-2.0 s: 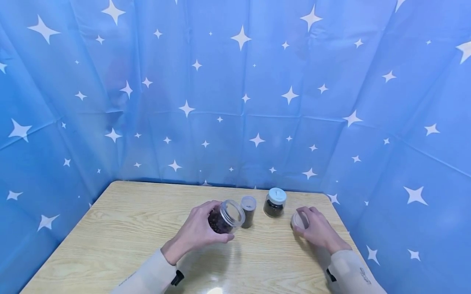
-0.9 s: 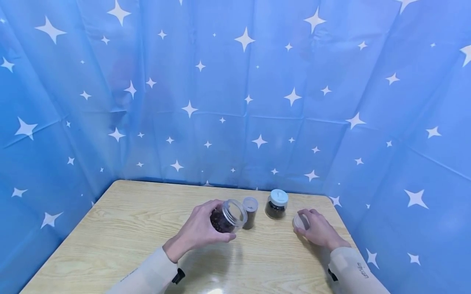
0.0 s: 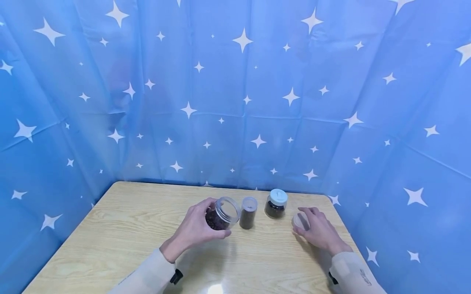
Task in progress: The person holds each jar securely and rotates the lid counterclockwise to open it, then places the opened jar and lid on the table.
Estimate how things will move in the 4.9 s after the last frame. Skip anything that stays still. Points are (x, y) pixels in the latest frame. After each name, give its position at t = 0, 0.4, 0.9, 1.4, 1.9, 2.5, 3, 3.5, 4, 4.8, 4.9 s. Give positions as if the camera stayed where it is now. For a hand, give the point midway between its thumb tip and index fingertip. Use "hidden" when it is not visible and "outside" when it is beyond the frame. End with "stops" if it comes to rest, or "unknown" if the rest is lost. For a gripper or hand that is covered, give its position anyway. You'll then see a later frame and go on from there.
wide glass jar with dark contents: (222, 215) (219, 211) (215, 208) (210, 207) (207, 207) stops
left hand: (232, 219) (228, 217) (224, 212) (219, 211) (215, 210) (212, 211) (212, 209) (211, 204) (223, 203) (243, 210) (244, 210)
right hand: (301, 218) (300, 215) (298, 215) (292, 219) (287, 224) (282, 226) (278, 227) (277, 226) (276, 224) (269, 218) (268, 217)

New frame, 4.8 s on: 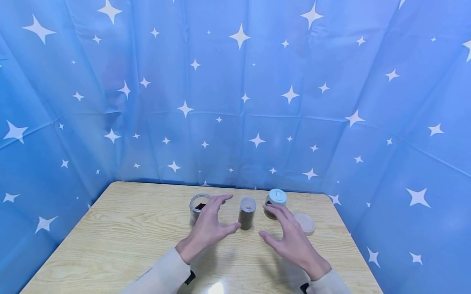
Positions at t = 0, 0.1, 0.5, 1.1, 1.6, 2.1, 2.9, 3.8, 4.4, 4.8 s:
slim clear jar with brown contents: (247, 216) (247, 216) (247, 216) (247, 216) (247, 215) (246, 216) (243, 216) (239, 218) (235, 221) (234, 222)
small translucent lid: (248, 203) (248, 203) (248, 203) (248, 203) (248, 204) (248, 205) (246, 206) (244, 208) (245, 212) (246, 213)
left hand: (241, 211) (242, 211) (244, 213) (250, 213) (253, 215) (254, 214) (250, 217) (248, 219) (246, 223) (246, 224)
right hand: (268, 219) (267, 218) (264, 216) (261, 214) (256, 212) (251, 211) (250, 209) (255, 208) (252, 209) (249, 212)

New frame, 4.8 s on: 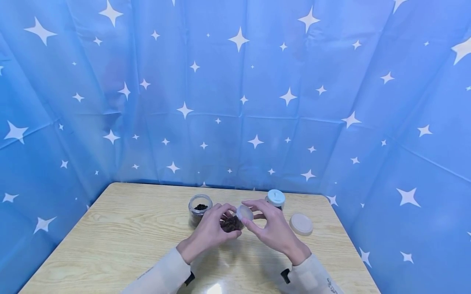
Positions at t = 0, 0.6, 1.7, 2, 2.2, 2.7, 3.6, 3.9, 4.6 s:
right hand: (248, 212) (246, 214) (245, 214) (245, 214) (244, 214) (245, 216) (247, 222) (248, 222) (247, 218)

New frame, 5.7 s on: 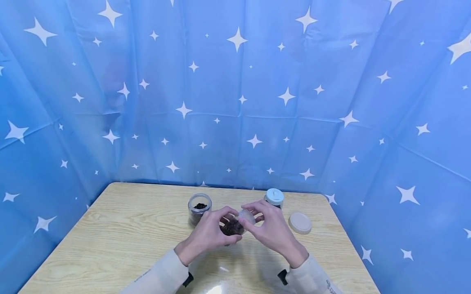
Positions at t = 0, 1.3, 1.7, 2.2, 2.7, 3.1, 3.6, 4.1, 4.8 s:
right hand: (246, 214) (249, 222) (249, 222) (249, 220) (250, 214) (247, 212) (245, 214) (245, 216) (248, 223)

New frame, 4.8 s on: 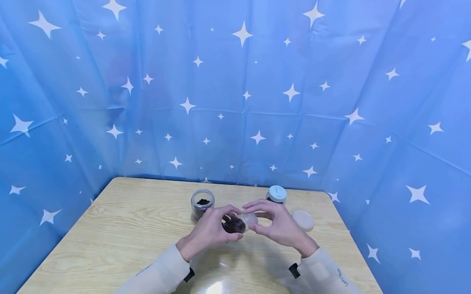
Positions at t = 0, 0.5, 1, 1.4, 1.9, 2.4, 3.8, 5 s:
right hand: (251, 220) (251, 220) (250, 213) (248, 208) (247, 211) (248, 213) (250, 219) (248, 214)

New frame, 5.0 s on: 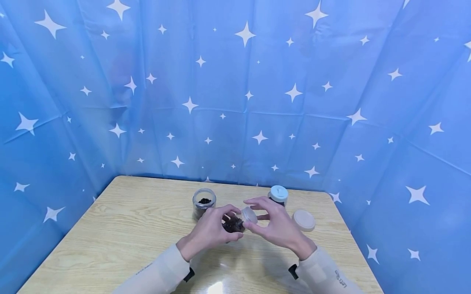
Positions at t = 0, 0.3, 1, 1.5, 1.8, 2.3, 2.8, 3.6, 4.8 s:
right hand: (250, 213) (250, 208) (249, 211) (249, 212) (249, 213) (250, 217) (252, 222) (251, 220) (250, 215)

